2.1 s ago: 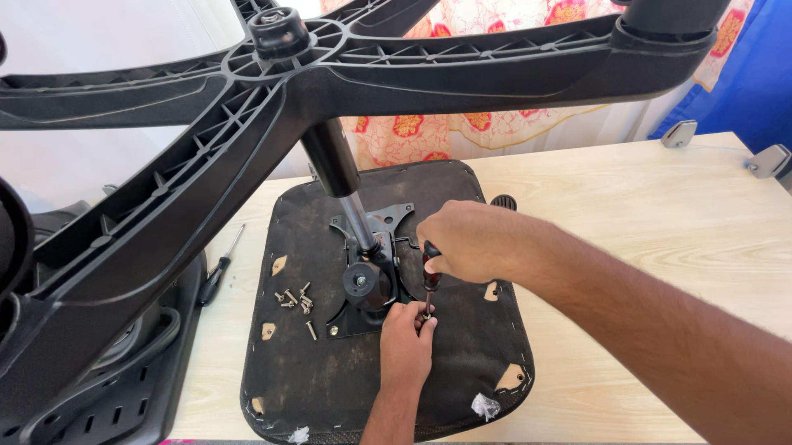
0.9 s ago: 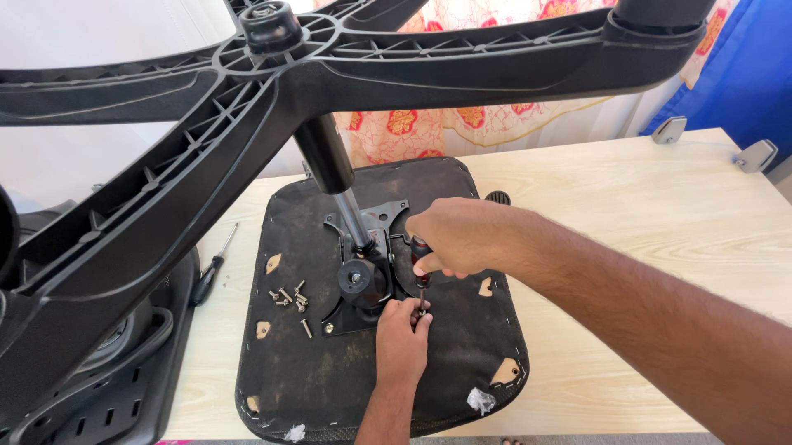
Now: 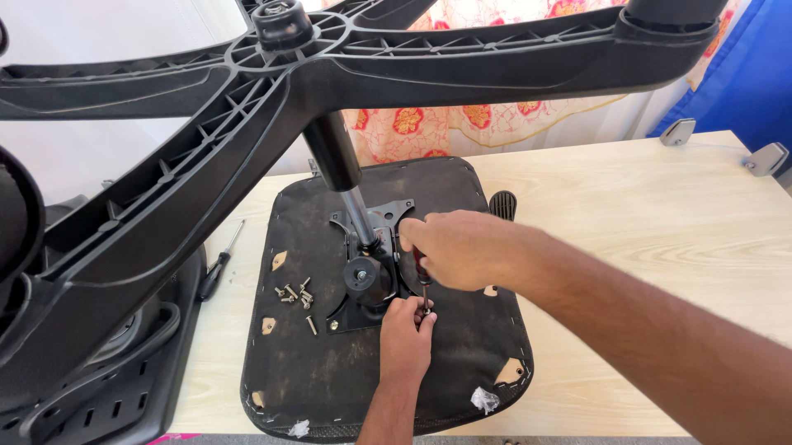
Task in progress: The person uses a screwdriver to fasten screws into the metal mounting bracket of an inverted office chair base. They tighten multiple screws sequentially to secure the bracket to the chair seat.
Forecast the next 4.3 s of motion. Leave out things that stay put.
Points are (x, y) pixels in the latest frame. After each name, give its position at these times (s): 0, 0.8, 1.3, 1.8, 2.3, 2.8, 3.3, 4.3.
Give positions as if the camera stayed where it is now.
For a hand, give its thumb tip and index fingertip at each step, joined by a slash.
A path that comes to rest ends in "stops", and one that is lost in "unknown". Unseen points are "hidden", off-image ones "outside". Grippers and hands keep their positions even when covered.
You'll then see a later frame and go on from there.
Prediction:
right hand: (423, 264)/(415, 247) (416, 244)/(463, 248) (428, 270)/(430, 250) (388, 259)/(436, 253) (421, 271)/(414, 250) (409, 269)/(442, 255) (428, 267)/(426, 241) (421, 261)/(419, 242)

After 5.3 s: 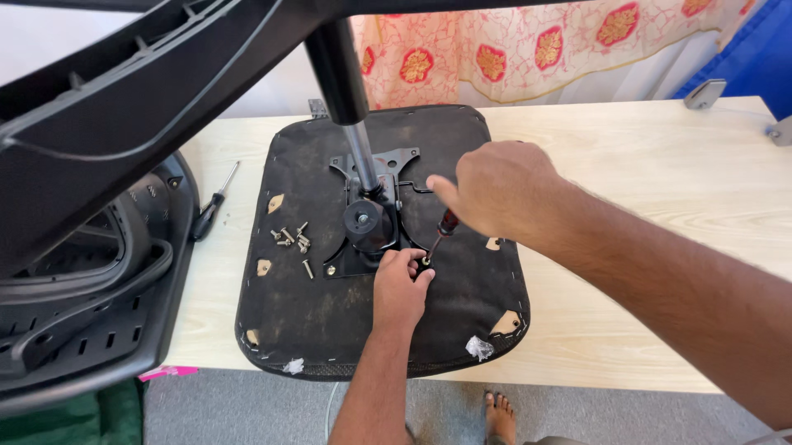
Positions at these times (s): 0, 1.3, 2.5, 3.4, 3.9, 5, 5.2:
red and black screwdriver: (448, 222) (439, 222) (424, 231) (425, 231) (426, 239) (424, 230) (426, 232)
right hand: (436, 187)/(488, 200) (450, 226)/(438, 211) (422, 235)/(430, 206) (419, 224)/(413, 206) (391, 197)/(440, 209) (408, 225)/(408, 201) (403, 216)/(439, 201)

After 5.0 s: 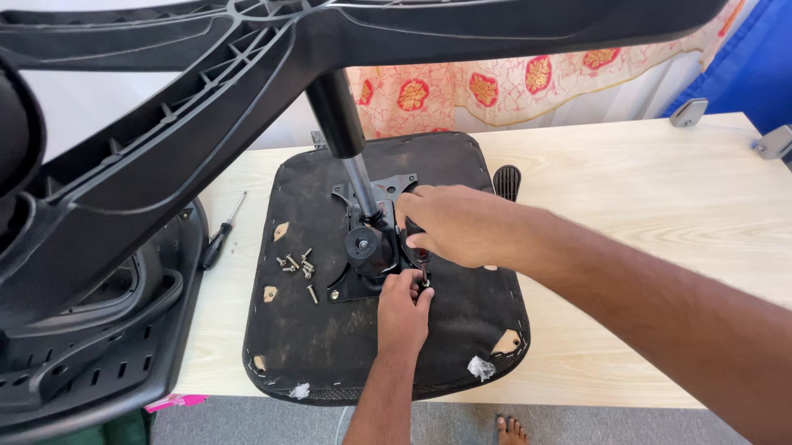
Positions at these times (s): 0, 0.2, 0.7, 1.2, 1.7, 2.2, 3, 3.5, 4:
right hand: (404, 248)/(404, 225) (399, 240)/(434, 225) (405, 250)/(408, 225) (396, 237)/(418, 221) (406, 252)/(425, 231) (414, 254)/(415, 232) (401, 226)/(431, 221) (407, 233)/(440, 229) (413, 238)/(437, 227)

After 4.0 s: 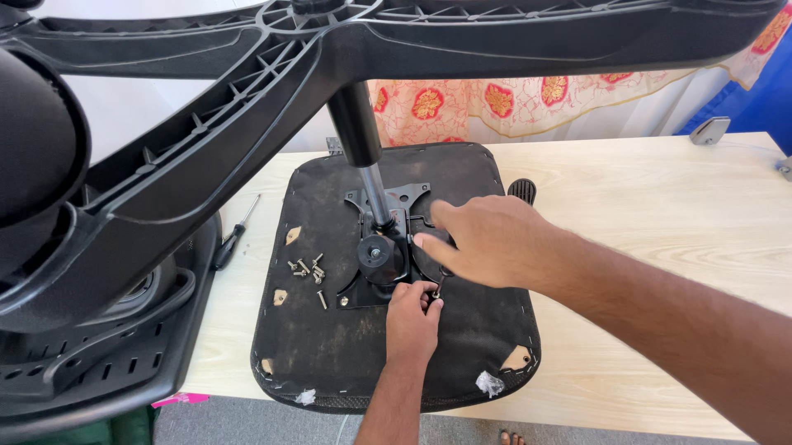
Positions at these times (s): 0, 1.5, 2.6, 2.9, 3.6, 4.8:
right hand: (433, 244)/(457, 234) (426, 252)/(434, 226) (441, 254)/(435, 218) (427, 243)/(452, 228) (423, 249)/(448, 242) (417, 222)/(442, 204)

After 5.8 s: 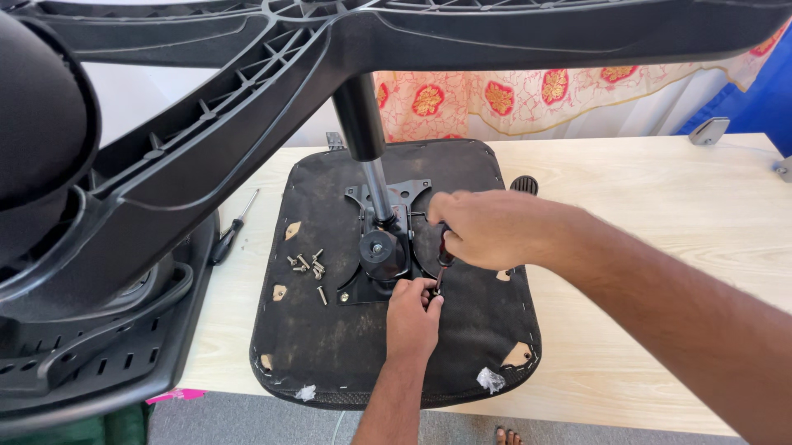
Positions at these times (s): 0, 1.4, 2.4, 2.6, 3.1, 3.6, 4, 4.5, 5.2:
right hand: (432, 235)/(428, 216) (430, 253)/(425, 228) (427, 245)/(451, 216) (438, 260)/(433, 237) (425, 223)/(465, 238) (441, 249)/(447, 226) (426, 230)/(471, 234) (428, 254)/(445, 228) (440, 244)/(437, 226)

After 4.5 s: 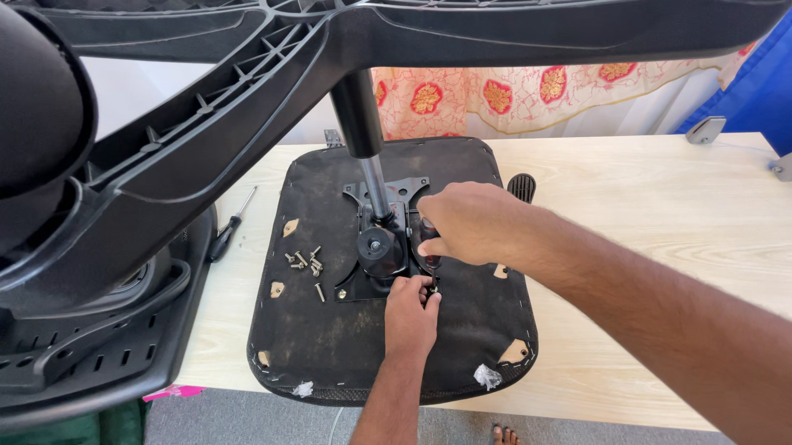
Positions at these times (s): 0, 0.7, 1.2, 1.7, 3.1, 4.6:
right hand: (425, 253)/(443, 227) (438, 243)/(435, 226) (437, 221)/(464, 202) (432, 241)/(464, 229) (424, 234)/(465, 264) (434, 239)/(451, 208)

